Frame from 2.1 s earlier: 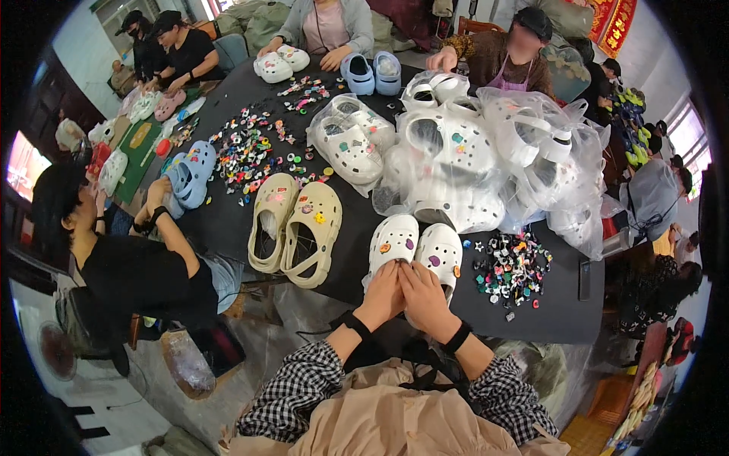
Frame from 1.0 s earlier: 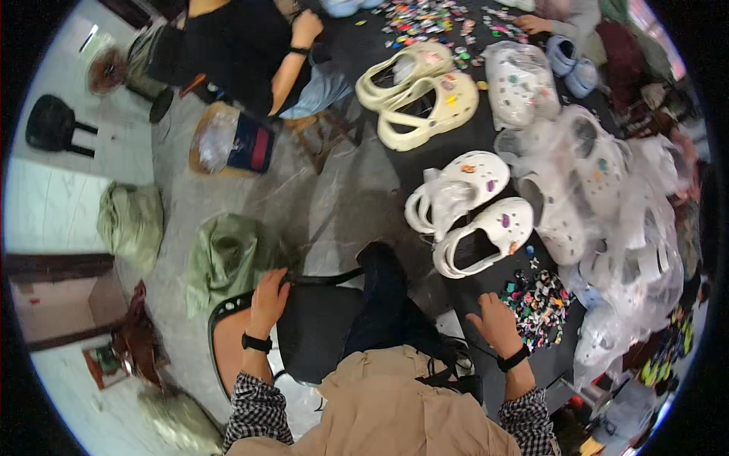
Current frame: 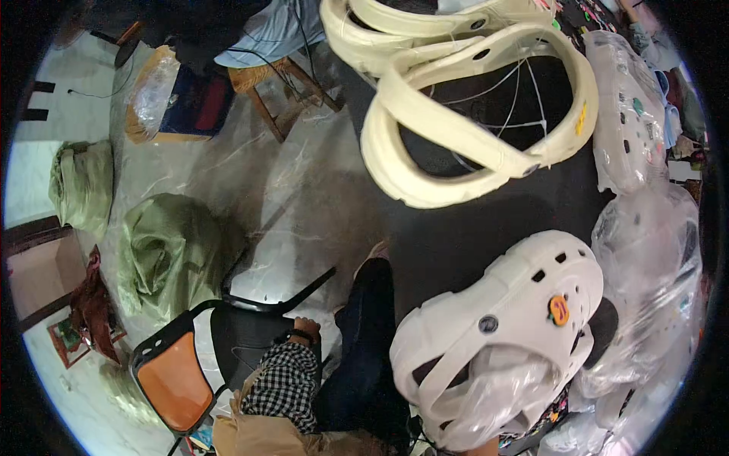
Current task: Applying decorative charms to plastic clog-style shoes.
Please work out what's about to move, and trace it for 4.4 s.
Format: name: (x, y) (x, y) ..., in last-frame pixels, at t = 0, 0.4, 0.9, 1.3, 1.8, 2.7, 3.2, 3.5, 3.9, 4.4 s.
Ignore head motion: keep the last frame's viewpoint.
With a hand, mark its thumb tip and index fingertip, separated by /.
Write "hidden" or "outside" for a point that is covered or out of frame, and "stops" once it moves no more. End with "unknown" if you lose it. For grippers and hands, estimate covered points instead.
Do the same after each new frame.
black and orange chair: (222, 359) (206, 328) hidden hidden hidden (306, 367) (332, 369) (344, 370) (363, 371) (358, 375)
left hand: (314, 339)/(314, 331) (319, 317)/(321, 311) (323, 260)/(329, 251) (354, 222)/(364, 215) (358, 246)/(371, 235) (337, 217)/(344, 191) (375, 216)/(369, 195) (384, 226)/(384, 208) unknown
right hand: (447, 408)/(457, 384) (474, 407)/(481, 383) (462, 413)/(469, 394) (410, 427)/(419, 414) (426, 434)/(440, 434) (327, 359)/(339, 354) (316, 360)/(326, 364) (371, 355)/(385, 360) (350, 386)/(335, 375) (342, 374)/(340, 368)

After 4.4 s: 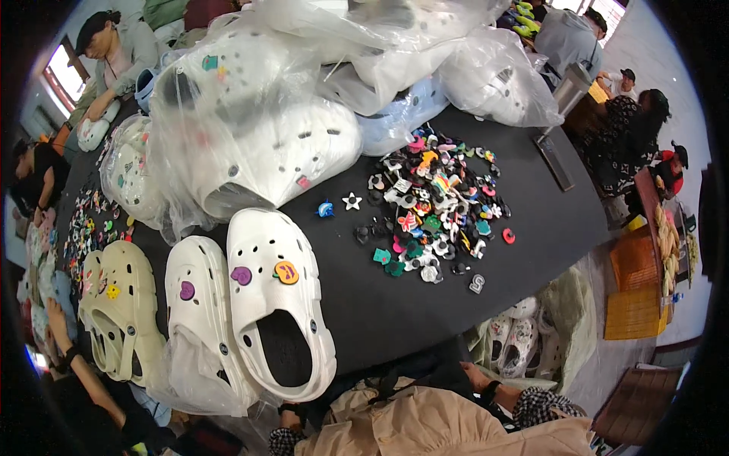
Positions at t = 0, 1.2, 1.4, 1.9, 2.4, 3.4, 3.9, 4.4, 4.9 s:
white clog with charms: (279, 303) (279, 303) (279, 303) (254, 318) (307, 350) (316, 365) (316, 365) (312, 342) (334, 349)
white clog stuffed with a plastic bag: (205, 327) (205, 327) (205, 327) (181, 316) (232, 383) stops
left hand: (306, 400)/(302, 391) (206, 436)/(198, 427) (241, 404)/(213, 387) (251, 391)/(243, 378) (272, 414)/(267, 393) (265, 405)/(263, 394) (337, 411)/(324, 394) (362, 383)/(344, 370) (381, 403)/(358, 371)
right hand: (452, 366)/(448, 367) (418, 403)/(404, 392) (351, 406)/(325, 392) (316, 388)/(295, 390) (357, 400)/(337, 400) (402, 204)/(390, 191) (420, 185)/(410, 178) (414, 213)/(415, 206) (497, 179)/(487, 171)

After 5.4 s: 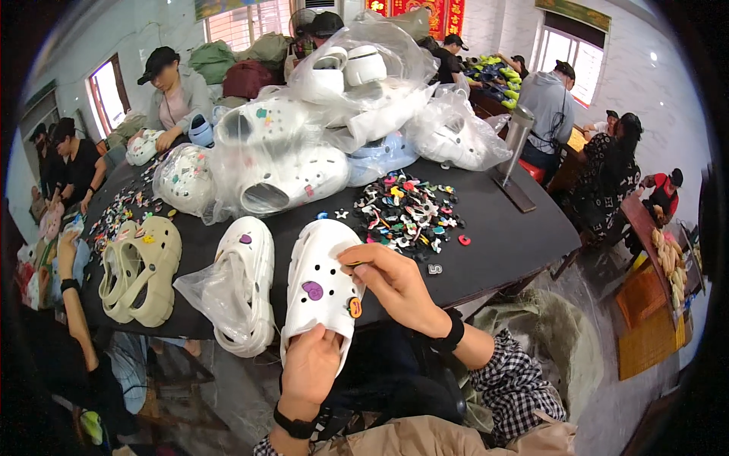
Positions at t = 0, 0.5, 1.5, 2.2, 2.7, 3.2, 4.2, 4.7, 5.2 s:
white clog with charms: (322, 296) (321, 300) (321, 298) (323, 299) (326, 304) (324, 309) (344, 336) stops
round yellow-rimmed charm: (353, 266) (355, 266) (336, 271) (328, 283) (341, 293) (328, 298) (378, 338) (376, 332) (374, 330)
left hand: (317, 327)/(319, 301) (328, 318)/(328, 289) (329, 315)/(335, 303) (329, 323)/(333, 308) (339, 328)/(338, 304) (328, 332)/(320, 310) (356, 352)/(353, 336) (357, 351)/(352, 335) (350, 354)/(346, 331)
right hand: (356, 276)/(342, 266) (360, 267)/(342, 260) (347, 293)/(333, 279) (331, 290)/(330, 282) (331, 307)/(311, 231) (323, 301)/(313, 235) (370, 340)/(401, 286) (364, 333)/(396, 281) (363, 331)/(390, 275)

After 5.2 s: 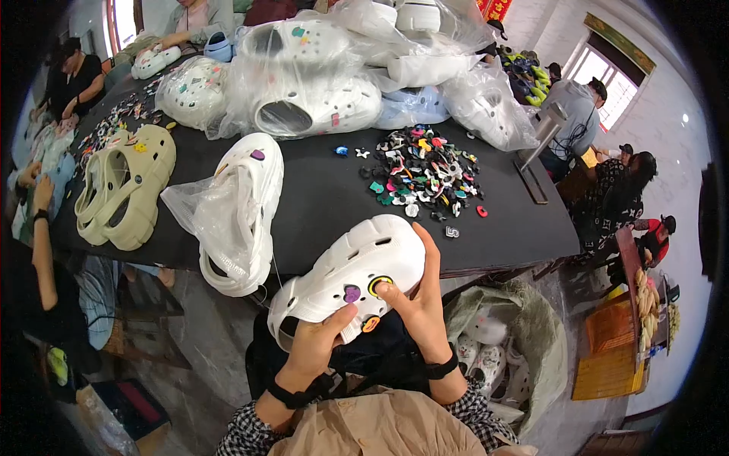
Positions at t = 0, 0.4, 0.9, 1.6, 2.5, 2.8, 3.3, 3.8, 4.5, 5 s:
white clog with charms: (347, 283) (351, 278) (348, 276) (346, 232) (333, 199) (354, 219) (360, 219) (346, 219) stops
round yellow-rimmed charm: (380, 286) (381, 282) (363, 277) (342, 214) (338, 145) (380, 176) (401, 195) (391, 175) stops
small green and yellow charm: hidden hidden hidden hidden hidden hidden (460, 149) (426, 146) (405, 190) (611, 231)
left hand: (352, 309)/(349, 282) (357, 303)/(356, 270) (342, 302)/(339, 271) (334, 316)/(298, 257) (332, 245)/(319, 201) (337, 254)/(327, 212) (355, 260)/(333, 202) (210, 163)/(217, 136) (241, 187)/(253, 155) (97, 151)/(111, 138)
right hand: (376, 284)/(413, 228) (381, 285)/(411, 218) (365, 278)/(391, 220) (372, 221)/(396, 147) (469, 161)/(466, 157) (459, 164)/(461, 160) (460, 152)/(457, 145) (425, 151)/(417, 147) (405, 195)/(392, 191) (615, 238)/(607, 224)

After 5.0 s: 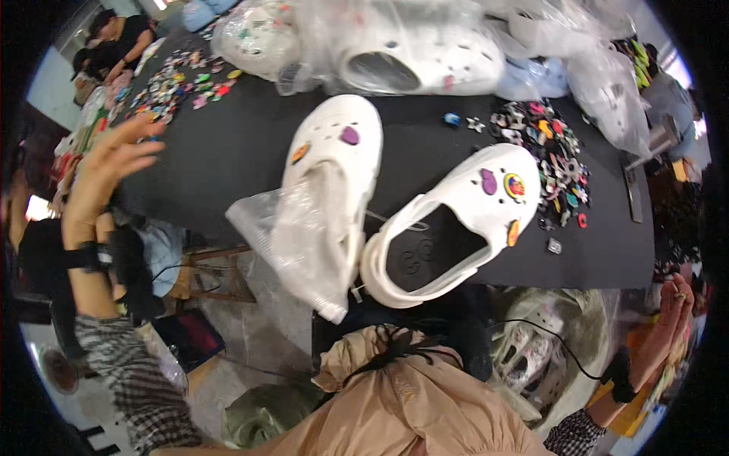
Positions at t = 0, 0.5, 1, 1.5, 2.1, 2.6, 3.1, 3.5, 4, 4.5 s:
white clog with charms: (451, 226) (451, 226) (451, 226) (451, 226) (451, 226) (410, 203) (447, 198) (452, 183) stops
white clog stuffed with a plastic bag: (323, 199) (323, 199) (313, 194) (316, 200) (310, 263) (317, 265) (363, 263) (355, 256) (347, 270) (348, 257)
round yellow-rimmed charm: (515, 187) (515, 187) (515, 187) (515, 187) (515, 187) (414, 117) (441, 124) stops
small green and yellow charm: (680, 296) hidden hidden hidden hidden hidden (482, 150) (396, 292) (379, 238) (349, 226)
left hand: (133, 144)/(150, 118) (255, 144)/(278, 109) (279, 172)/(292, 132) (286, 170)/(298, 129) (265, 271)/(263, 230) (295, 283)/(296, 244) (338, 289)/(355, 252) (348, 298)/(362, 268) (331, 317)/(345, 276) (358, 296)/(353, 256)
right hand: (680, 307)/(680, 287) (697, 250)/(696, 218) (632, 130)/(603, 106) unknown

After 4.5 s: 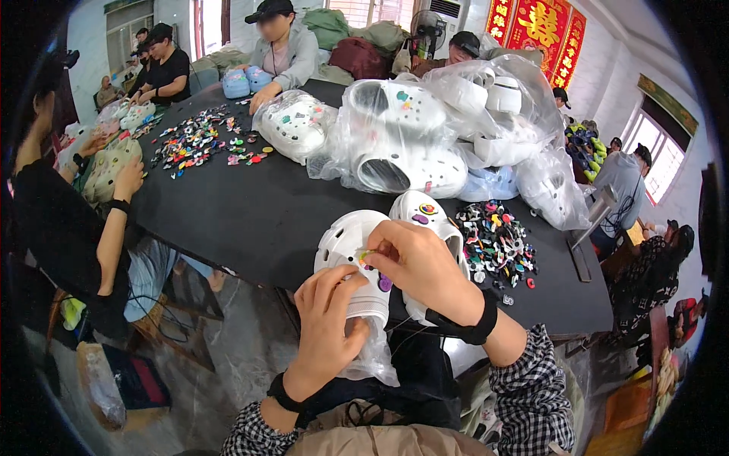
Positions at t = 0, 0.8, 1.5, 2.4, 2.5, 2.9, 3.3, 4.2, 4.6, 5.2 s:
white clog with charms: (431, 239) (431, 239) (431, 239) (431, 239) (431, 239) (431, 239) (435, 260) (427, 259) (428, 258) (427, 276)
white clog stuffed with a plastic bag: (355, 291) (351, 289) (342, 299) (347, 287) (348, 285) (350, 273) (358, 253) (356, 240) (357, 240) (362, 242)
round yellow-rimmed charm: (428, 209) (428, 209) (428, 209) (428, 209) (428, 209) (428, 209) (433, 211) (422, 209) (420, 207) (433, 225)
small green and yellow charm: (366, 259) (363, 270) hidden (348, 264) (346, 261) (349, 222) (367, 201) (371, 203) stops
left hand: (360, 322)/(364, 282) (355, 327)/(359, 293) (345, 341)/(348, 319) (327, 317)/(341, 286) (326, 314)/(341, 281) (331, 261)/(344, 231) (341, 235)/(362, 209) (404, 311)/(405, 293) (404, 323)/(391, 310) (395, 327)/(384, 310)
right hand: (373, 259)/(378, 251) (370, 265)/(363, 233) (357, 291)/(339, 221) (363, 281)/(372, 226) (368, 286)/(379, 231) (437, 327)/(435, 291) (432, 332)/(435, 295) (473, 262)/(467, 255) (490, 255)/(489, 252) (476, 265)/(471, 256)

